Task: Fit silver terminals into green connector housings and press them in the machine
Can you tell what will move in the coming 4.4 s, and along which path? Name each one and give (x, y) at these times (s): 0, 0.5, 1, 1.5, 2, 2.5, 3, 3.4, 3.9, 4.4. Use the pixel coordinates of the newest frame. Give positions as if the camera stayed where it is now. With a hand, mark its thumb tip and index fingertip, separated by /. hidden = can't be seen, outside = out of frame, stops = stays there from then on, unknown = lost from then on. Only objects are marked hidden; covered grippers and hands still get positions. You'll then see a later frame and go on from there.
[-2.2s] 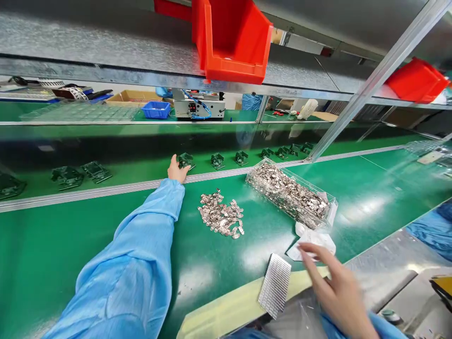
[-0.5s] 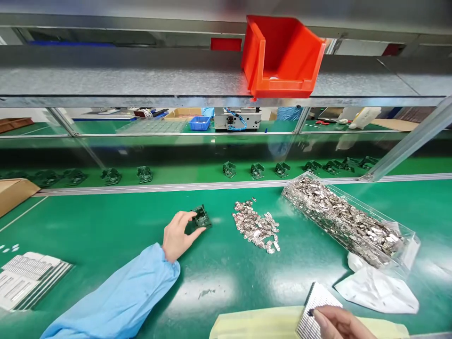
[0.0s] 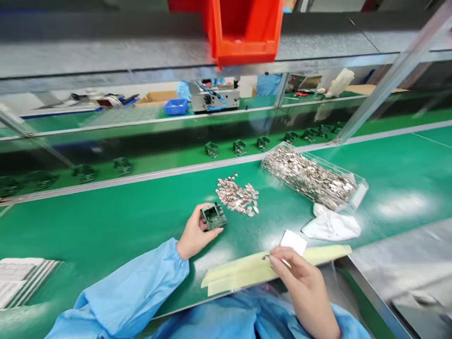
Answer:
green connector housing: (213, 217) (254, 254) (255, 260) (256, 261) (285, 244) (303, 254) (302, 250) (304, 251) (303, 255) hidden
left hand: (221, 228)/(211, 206) (263, 275)/(253, 241) (253, 262)/(255, 247) (257, 262)/(257, 248) (289, 252)/(286, 236) (306, 261)/(302, 242) (304, 254)/(298, 237) (303, 256)/(302, 240) (301, 257)/(301, 241) unknown
right hand: (271, 258)/(270, 264) (262, 261)/(260, 265) (261, 261)/(261, 265) (259, 263)/(265, 267) (311, 285)/(301, 287) (288, 280)/(276, 292) (315, 280)/(309, 279) (307, 254)/(303, 256) (326, 270)/(325, 256) unknown

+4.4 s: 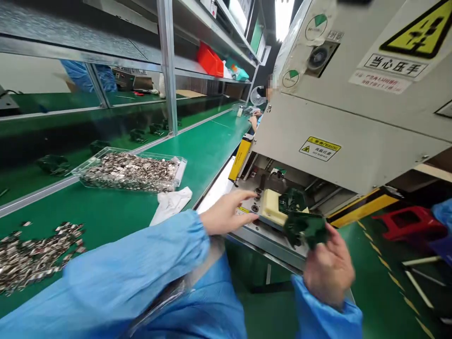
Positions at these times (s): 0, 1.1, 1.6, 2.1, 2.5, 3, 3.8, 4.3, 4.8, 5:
green connector housing: (306, 229) (276, 206) stops
green connector housing: (292, 202) (229, 224) (226, 217) outside outside stops
green connector housing: hidden hidden hidden hidden hidden hidden hidden (36, 333) (48, 330) (42, 335)
small silver terminal: hidden hidden hidden hidden (75, 246) (80, 248) (60, 318) hidden hidden hidden
left hand: (258, 217)/(258, 197) (223, 234)/(226, 215) (211, 232)/(220, 211) outside outside unknown

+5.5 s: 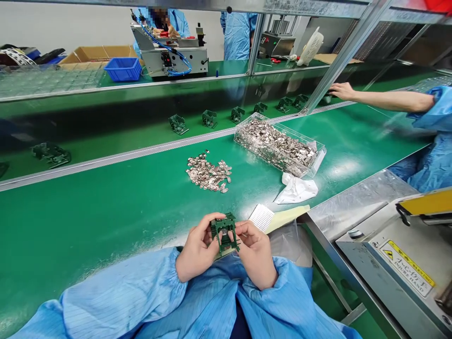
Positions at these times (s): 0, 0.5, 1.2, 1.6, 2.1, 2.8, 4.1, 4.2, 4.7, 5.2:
green connector housing: (224, 234) (245, 245) (272, 210) (277, 219) (278, 218) (278, 218) (273, 218) (274, 219) (301, 247) hidden
left hand: (224, 232)/(225, 219) (242, 243)/(242, 227) (276, 215)/(271, 200) (275, 223)/(276, 207) (272, 221)/(277, 206) (270, 222)/(276, 206) (271, 222)/(269, 207) (271, 223)/(270, 208) (291, 245)/(297, 229) outside
right hand: (229, 233)/(232, 237) (250, 242)/(254, 248) (271, 249)/(267, 249) (263, 246)/(254, 260) (261, 251)/(256, 259) (260, 247)/(257, 258) (273, 221)/(270, 225) (273, 221)/(272, 225) (300, 266)/(316, 228) unknown

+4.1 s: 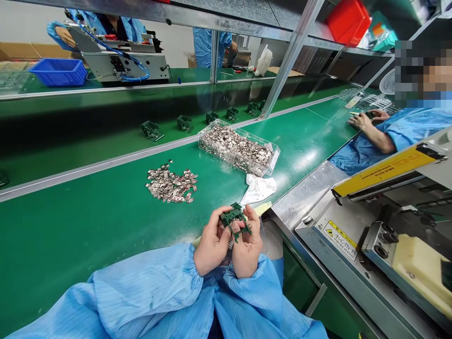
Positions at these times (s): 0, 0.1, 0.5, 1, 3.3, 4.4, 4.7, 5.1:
green connector housing: outside outside outside outside (132, 135) (148, 132) stops
green connector housing: (234, 220) (236, 221) (257, 244) hidden hidden hidden hidden hidden
left hand: (233, 225)/(231, 210) (233, 226)/(232, 211) (250, 244)/(255, 227) outside (138, 136)/(115, 124) (83, 194)/(46, 182) (106, 231)/(52, 206) (120, 223)/(100, 207)
right hand: (235, 223)/(234, 228) (236, 223)/(236, 227) (257, 263)/(268, 223) outside (253, 213)/(251, 204) (173, 162)/(176, 160) (172, 162)/(174, 161) (165, 188)/(163, 192)

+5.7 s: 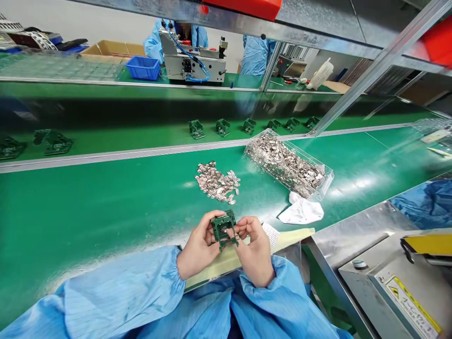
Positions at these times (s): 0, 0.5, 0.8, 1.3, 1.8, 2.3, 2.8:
green connector housing: (225, 228) (225, 229) (225, 230) (223, 232) (244, 243) (281, 235) (280, 235)
left hand: (232, 241)/(226, 216) (225, 229)/(224, 217) (226, 232)/(224, 219) (224, 231)/(222, 220) (241, 244)/(241, 228) (286, 242)/(277, 222) (284, 241)/(277, 223)
right hand: (230, 229)/(236, 226) (230, 229)/(238, 224) (230, 231)/(237, 227) (227, 234)/(236, 237) (272, 251)/(272, 252) (269, 260)/(259, 273) (272, 268)/(271, 276)

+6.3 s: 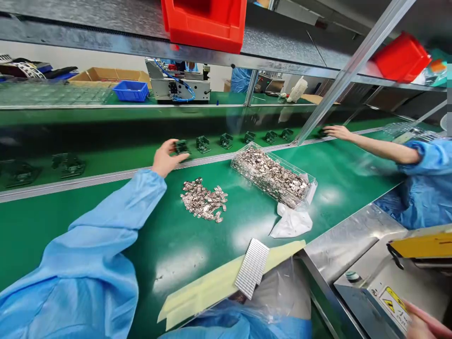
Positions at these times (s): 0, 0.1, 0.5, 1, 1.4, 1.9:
green connector housing: (181, 148) (166, 147) stops
green connector housing: (69, 165) (69, 165) (69, 165) (94, 168) (147, 230) (170, 238)
left hand: (188, 154)/(180, 141) (173, 152)/(161, 142) (126, 156)/(100, 144) (105, 169)/(89, 159) (158, 235)/(139, 203) (181, 249)/(174, 224)

